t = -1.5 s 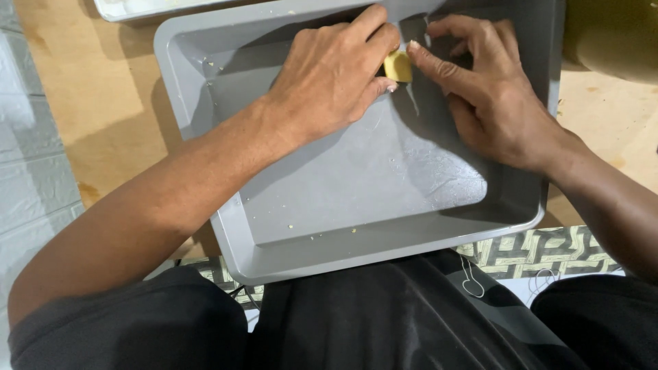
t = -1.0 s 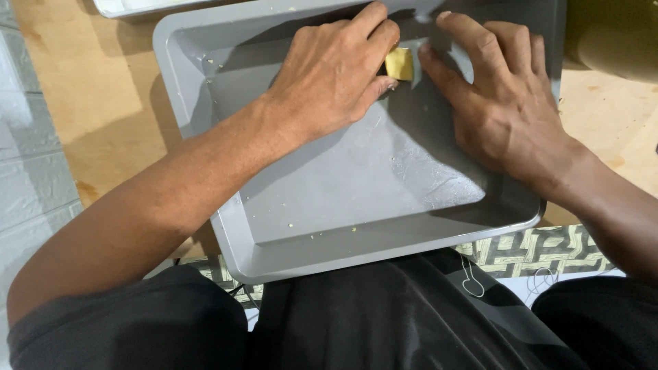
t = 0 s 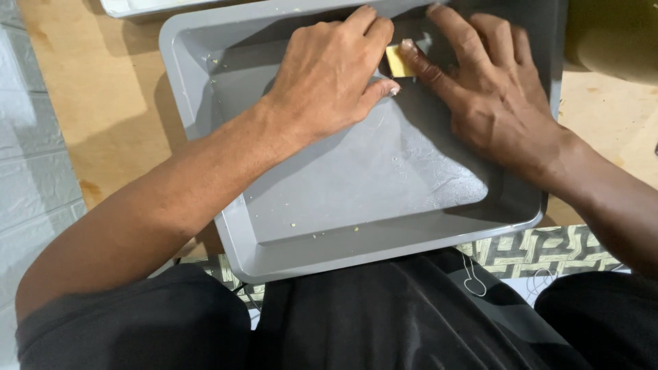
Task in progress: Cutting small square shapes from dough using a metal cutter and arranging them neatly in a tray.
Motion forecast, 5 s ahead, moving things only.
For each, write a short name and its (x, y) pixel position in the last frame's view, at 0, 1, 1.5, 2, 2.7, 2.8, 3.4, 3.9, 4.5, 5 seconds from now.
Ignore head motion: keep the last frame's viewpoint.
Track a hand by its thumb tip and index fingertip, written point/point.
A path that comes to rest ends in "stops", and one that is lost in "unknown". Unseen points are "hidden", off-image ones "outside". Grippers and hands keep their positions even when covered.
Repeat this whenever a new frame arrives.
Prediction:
small square metal cutter: (397, 64) (402, 62) (402, 62) (402, 62) (404, 61) (406, 63) (408, 63) (406, 77) (406, 82) (409, 87)
square yellow dough piece: (399, 62) (402, 58) (402, 58) (402, 58) (406, 59) (409, 59) (412, 61) (413, 74) (414, 79) (415, 83)
left hand: (398, 91)/(373, 47) (357, 58)/(383, 31) (367, 42)/(386, 11) (369, 39)/(386, 6) (398, 82)/(399, 34) (398, 92)/(407, 30) (411, 85)/(417, 29) (402, 117)/(407, 66) (403, 113)/(420, 58) (404, 103)/(411, 59)
right hand: (442, 71)/(403, 46) (453, 58)/(408, 38) (439, 67)/(393, 51) (441, 67)/(400, 41) (495, 84)/(452, 50) (507, 82)/(490, 58) (548, 141)/(570, 112) (549, 145)/(580, 111) (545, 144)/(578, 110) (546, 144)/(570, 109)

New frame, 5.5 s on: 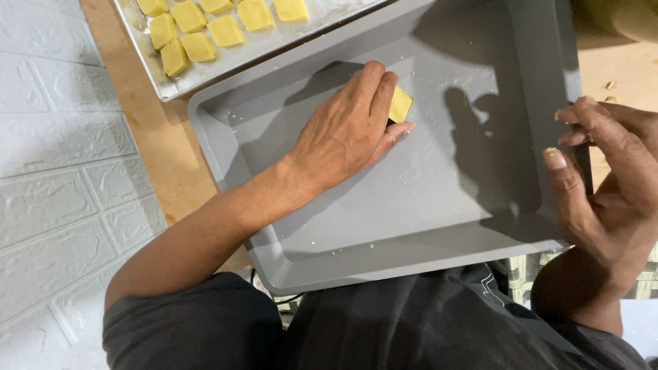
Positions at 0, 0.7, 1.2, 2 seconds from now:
small square metal cutter: (398, 107) (398, 107) (331, 51) (282, 119)
square yellow dough piece: (400, 104) (398, 105) (390, 111) (368, 118)
left hand: (411, 124)/(386, 82) (417, 126)/(385, 80) (349, 89)/(314, 23) (282, 147)/(277, 99)
right hand: (555, 149)/(581, 106) (555, 148)/(578, 105) (498, 149)/(501, 103) (407, 103)/(374, 92)

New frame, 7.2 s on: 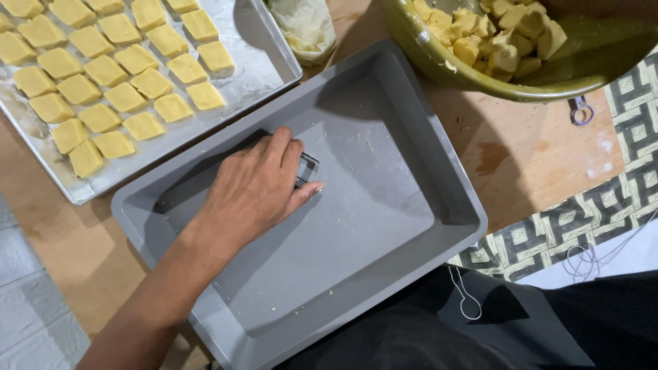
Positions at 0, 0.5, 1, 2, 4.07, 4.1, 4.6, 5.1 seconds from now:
small square metal cutter: (305, 170) (306, 169) (316, 161) (324, 160) (318, 168) (319, 168) (314, 168) (312, 166)
rough yellow dough lump: hidden hidden (450, 117) (317, 159) (319, 164) (321, 164) (315, 165) (313, 164)
left hand: (321, 186)/(290, 155) (321, 187)/(292, 155) (331, 179)/(295, 152) (318, 168)/(298, 155) (333, 190)/(306, 152) (333, 191)/(308, 149) (329, 189)/(304, 156) (332, 190)/(291, 154)

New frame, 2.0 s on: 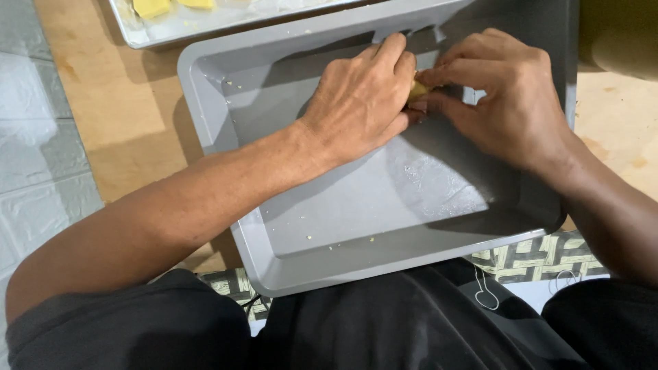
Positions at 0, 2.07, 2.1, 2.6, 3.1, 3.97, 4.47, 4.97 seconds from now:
left hand: (402, 104)/(392, 80) (414, 133)/(419, 74) (414, 134)/(422, 72) (413, 130)/(414, 79) (413, 133)/(393, 74) (409, 126)/(393, 75) (413, 118)/(396, 84) (422, 115)/(409, 80)
right hand: (417, 94)/(423, 82) (496, 112)/(510, 70) (496, 112)/(510, 70) (436, 88)/(429, 80) (444, 124)/(435, 89) (504, 123)/(511, 112) unknown

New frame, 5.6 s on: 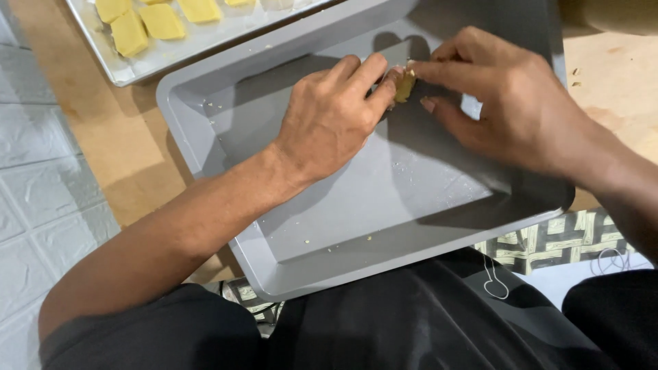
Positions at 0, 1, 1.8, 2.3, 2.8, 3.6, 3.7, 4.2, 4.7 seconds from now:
small square metal cutter: (402, 88) (407, 94) (397, 99) (400, 100) (400, 101) (400, 107) (401, 106) (400, 105) (398, 101)
rough yellow dough lump: (404, 85) (409, 91) (398, 95) (401, 98) (403, 98) (400, 105) (401, 105) (400, 103) (399, 98)
left hand: (389, 71)/(379, 83) (383, 78)/(385, 92) (390, 115)/(404, 75) (396, 124)/(378, 92) (397, 135)/(392, 80) (388, 119)/(411, 77) (389, 120)/(410, 76) (394, 122)/(401, 75) (396, 122)/(405, 52)
right hand: (429, 100)/(409, 66) (420, 109)/(408, 71) (418, 140)/(410, 90) (424, 144)/(419, 80) (429, 157)/(423, 98) (415, 149)/(408, 111) (417, 153)/(412, 117) (412, 128)/(400, 87) (424, 98)/(417, 87)

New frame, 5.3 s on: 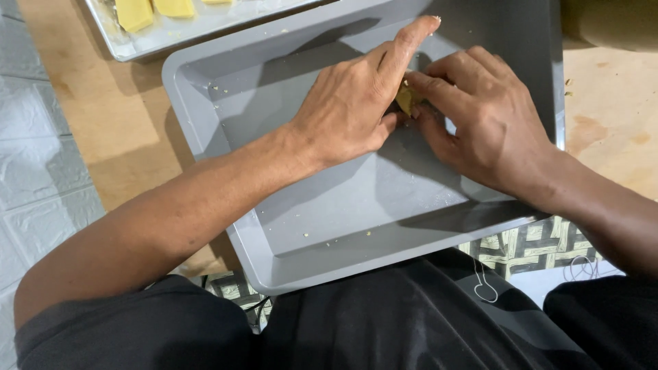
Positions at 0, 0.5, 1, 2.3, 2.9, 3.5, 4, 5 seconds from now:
small square metal cutter: (405, 101) (406, 105) (411, 101) (418, 100) (418, 100) (418, 100) (418, 100) hidden
rough yellow dough lump: (405, 99) (407, 104) (413, 98) (424, 95) stops
left hand: (396, 119)/(430, 20) (393, 121)/(399, 81) (400, 117)/(399, 79) (429, 148)/(443, 73) (428, 106)/(402, 127) (462, 126)/(455, 36) (407, 74)/(465, 41) (396, 127)/(460, 67)
right hand: (424, 100)/(412, 81) (437, 104)/(418, 91) (453, 109)/(431, 108) (469, 150)/(437, 107) (471, 162)/(447, 112) (438, 155)/(434, 118) (465, 82)/(482, 63) (476, 68)/(485, 57)

